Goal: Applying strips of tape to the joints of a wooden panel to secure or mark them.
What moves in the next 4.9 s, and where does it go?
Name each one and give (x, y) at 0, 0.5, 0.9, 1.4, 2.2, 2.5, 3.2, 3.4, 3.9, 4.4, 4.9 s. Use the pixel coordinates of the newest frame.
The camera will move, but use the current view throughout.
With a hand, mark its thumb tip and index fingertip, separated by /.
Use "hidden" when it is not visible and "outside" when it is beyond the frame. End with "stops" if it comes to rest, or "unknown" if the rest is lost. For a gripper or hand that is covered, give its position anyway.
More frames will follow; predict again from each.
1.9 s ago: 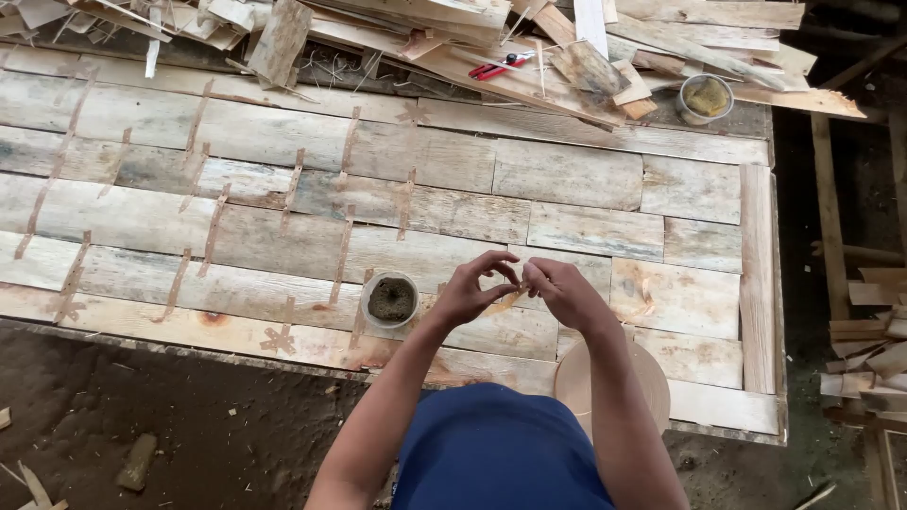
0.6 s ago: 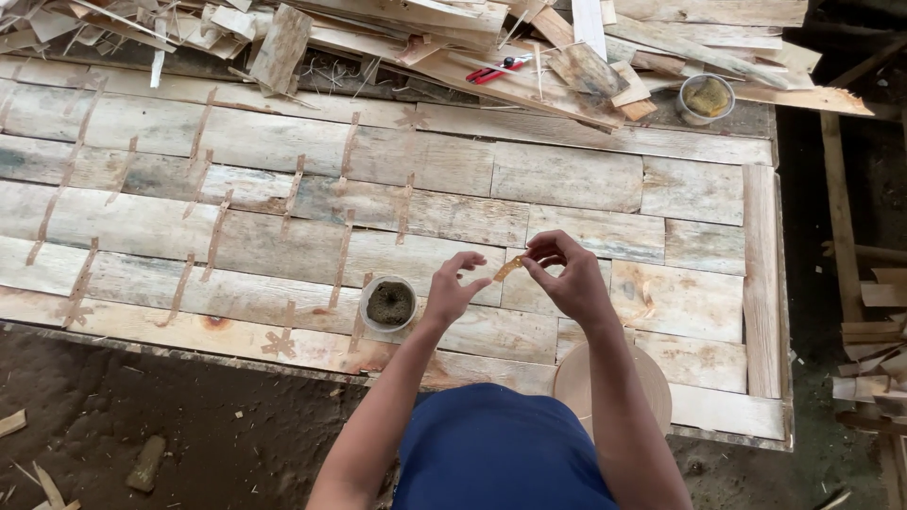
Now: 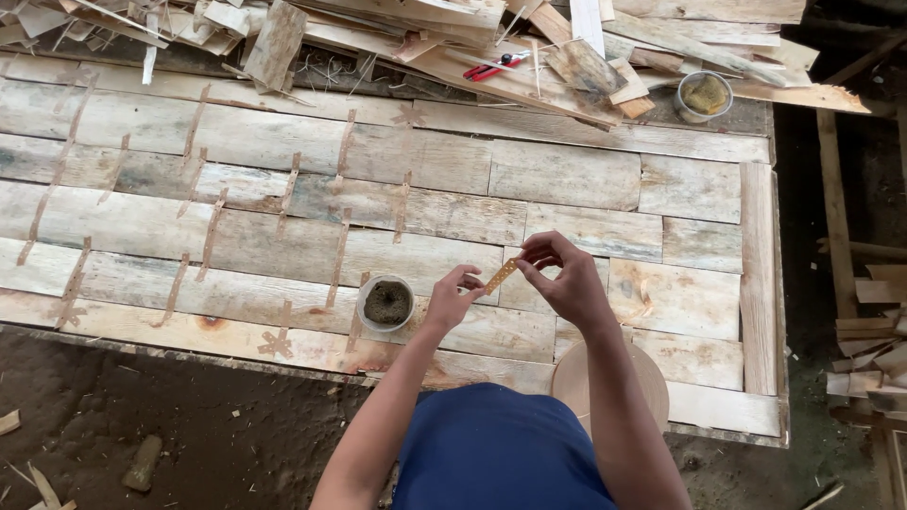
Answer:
left hand: (486, 292)/(481, 275) (488, 313)/(474, 293) (497, 326)/(478, 312) (493, 321)/(483, 317) stops
right hand: (516, 266)/(523, 248) (522, 222)/(527, 209) (510, 238)/(511, 224) (505, 239)/(506, 227) (506, 241)/(507, 229) (505, 241)/(507, 230) (510, 236)/(517, 230) (505, 236)/(516, 231) (503, 237)/(521, 236) (504, 246)/(517, 254) (500, 251)/(513, 263)

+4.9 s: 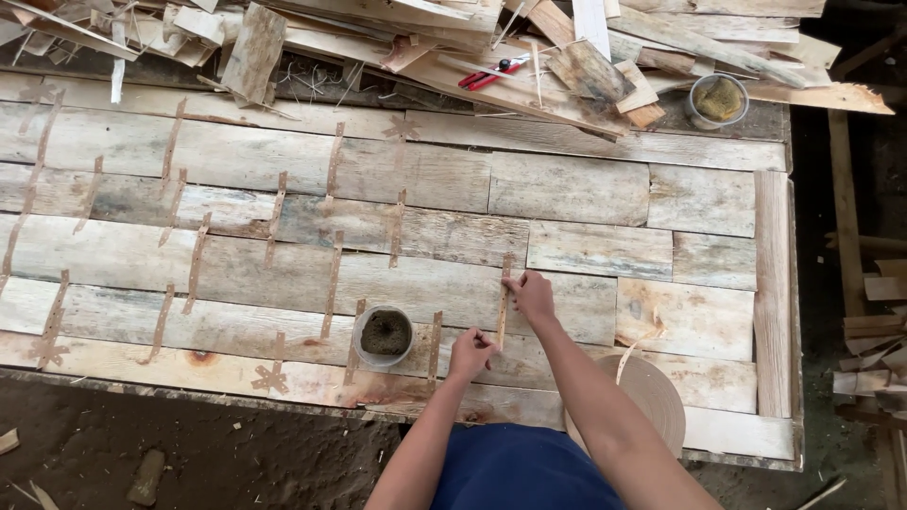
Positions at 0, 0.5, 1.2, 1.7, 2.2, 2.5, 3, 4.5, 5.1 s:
left hand: (494, 350)/(489, 345) (491, 350)/(487, 347) (476, 335)/(486, 313) (478, 332)/(487, 314) (480, 335)/(488, 315) (495, 344)/(486, 314) (486, 337)/(489, 315) (494, 365)/(484, 312) (474, 360)/(491, 357)
right hand: (502, 278)/(515, 290) (502, 293)/(518, 302) (496, 301)/(513, 309) (493, 322)/(515, 322) (494, 348)/(515, 332) (502, 344)/(506, 334) (497, 342)/(492, 314) (522, 344)/(530, 353) (615, 346)/(639, 351)

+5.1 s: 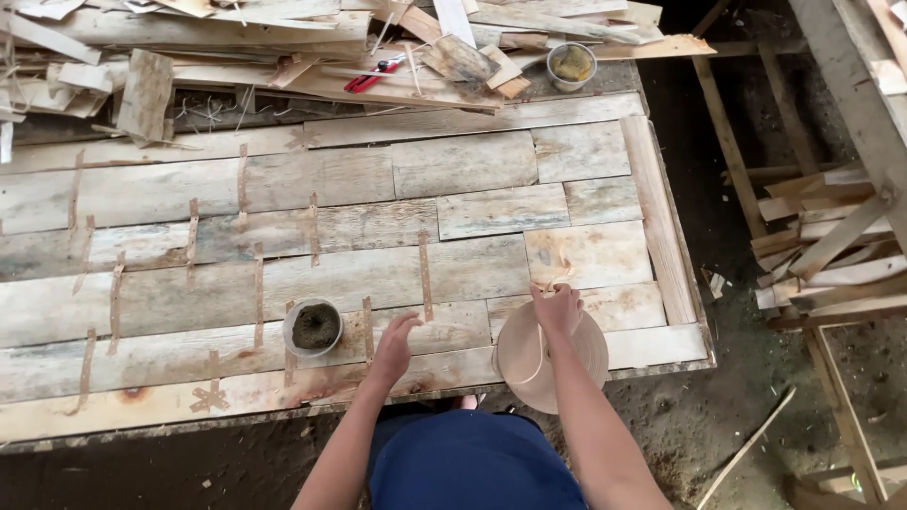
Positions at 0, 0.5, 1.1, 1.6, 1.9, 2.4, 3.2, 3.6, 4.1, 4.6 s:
strip of brown perforated paper tape: hidden hidden (367, 288) (332, 284) (308, 284) (288, 277) (291, 278) (310, 294) (269, 289) (264, 304)
large roll of brown paper tape: (553, 356) (552, 355) (530, 362) (518, 361) (508, 360) (494, 358) (496, 356) (500, 357) (509, 357) (510, 355)
left hand: (407, 333)/(422, 327) (392, 341)/(413, 343) (382, 297)/(354, 270) (329, 283)/(315, 258) (296, 276)/(279, 254) (278, 271)/(256, 251) (269, 270)/(244, 253) (271, 292)/(296, 253) (326, 305)/(342, 268) (330, 302)/(350, 271)
right hand: (529, 288)/(554, 291) (505, 263)/(499, 258) (368, 300)/(367, 291) (342, 308)/(345, 293) (330, 308)/(332, 297) (322, 299)/(321, 295) (334, 290)/(339, 287) (327, 296)/(333, 293) (337, 304)/(343, 297) (338, 303)/(342, 295)

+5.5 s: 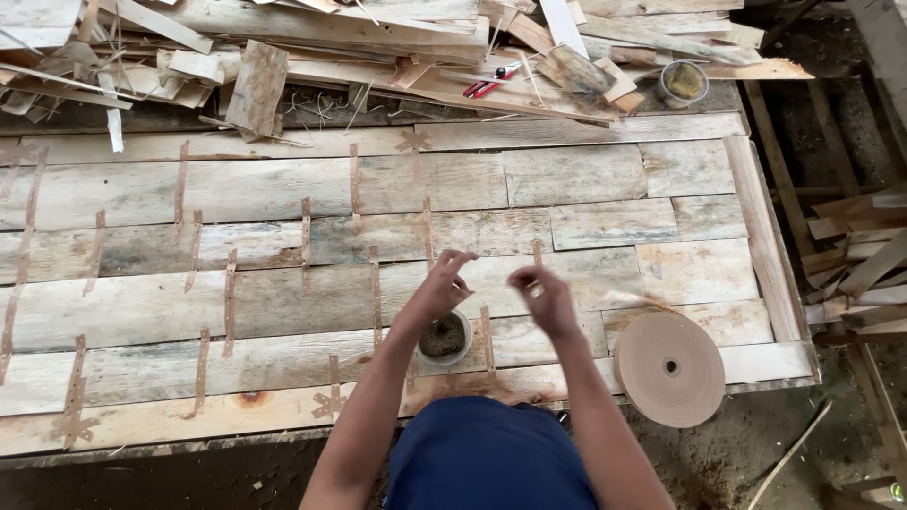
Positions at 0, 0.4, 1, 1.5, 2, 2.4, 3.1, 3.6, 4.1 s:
strip of brown perforated paper tape: (461, 292) (447, 308) (449, 307) (433, 316) (431, 320) (445, 328) (429, 325) stops
left hand: (468, 294)/(478, 259) (463, 296)/(470, 254) (444, 312)/(462, 273) (414, 326)/(425, 291) (408, 330)/(420, 293) (429, 317)/(434, 297) (443, 367)/(445, 327) (458, 377)/(451, 329) (455, 371)/(439, 328)
right hand: (507, 286)/(510, 282) (532, 253)/(531, 245) (470, 304)/(466, 297) (448, 319)/(452, 307) (453, 326)/(452, 331) (453, 333)/(451, 346) (452, 339)/(454, 348) (454, 333)/(453, 352) (461, 341)/(458, 349)

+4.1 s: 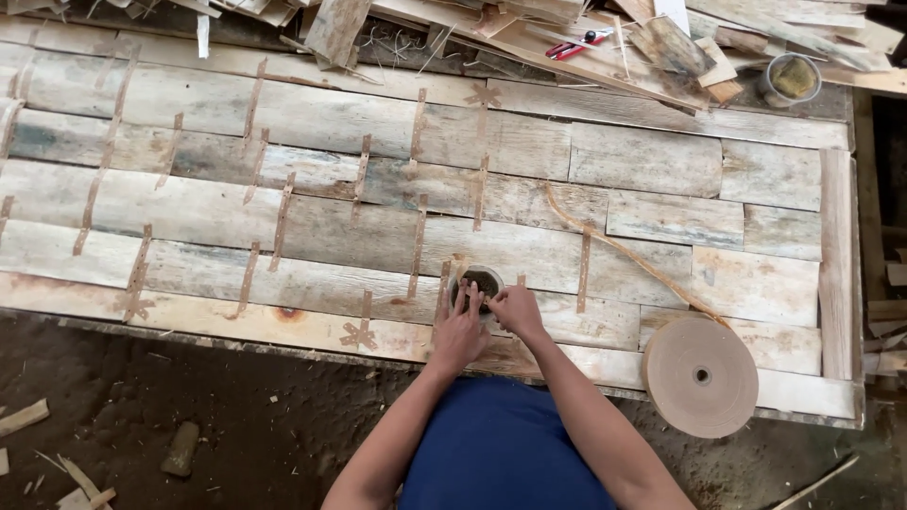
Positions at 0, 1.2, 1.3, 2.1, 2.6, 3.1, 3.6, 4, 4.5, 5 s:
strip of brown perforated paper tape: (462, 278) (532, 296) (570, 291) (599, 264) (564, 231) (555, 218) (593, 206) (613, 216) (643, 199) (616, 195)
large roll of brown paper tape: (700, 375) (700, 375) (700, 375) (700, 375) (692, 379) (682, 385) (688, 383) (668, 378) stops
left hand: (485, 331)/(477, 286) (492, 333)/(483, 288) (501, 334)/(489, 289) (592, 265)/(599, 238) (565, 228)/(551, 199) (564, 209)/(543, 183) (600, 198)/(576, 167) (619, 204)/(593, 169) (588, 225)/(570, 197) (582, 225)/(569, 205)
right hand: (496, 303)/(491, 311) (580, 297)/(580, 300) (603, 288)/(599, 291) (622, 263)/(615, 259) (597, 242)/(600, 231) (613, 222)/(613, 220) (683, 181)/(689, 173) (632, 204)/(640, 178) (666, 181)/(683, 152) (672, 174)/(686, 143)

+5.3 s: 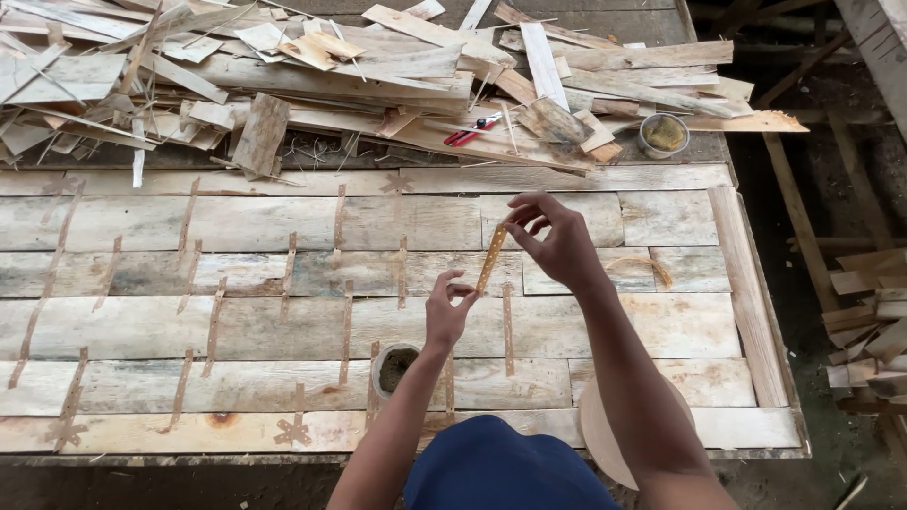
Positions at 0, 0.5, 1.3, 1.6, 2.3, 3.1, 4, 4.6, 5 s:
strip of brown perforated paper tape: (490, 258) (490, 229) (480, 218) stops
left hand: (480, 296)/(464, 274) (487, 284)/(467, 267) (480, 258)/(462, 256) stops
right hand: (507, 229)/(510, 207) (496, 179)/(497, 163) (480, 183)/(479, 172) (480, 182)/(480, 172) (479, 183)/(480, 174) (478, 185)/(479, 176) (479, 183)/(485, 181) (479, 186)/(489, 186) (477, 189)/(489, 192)

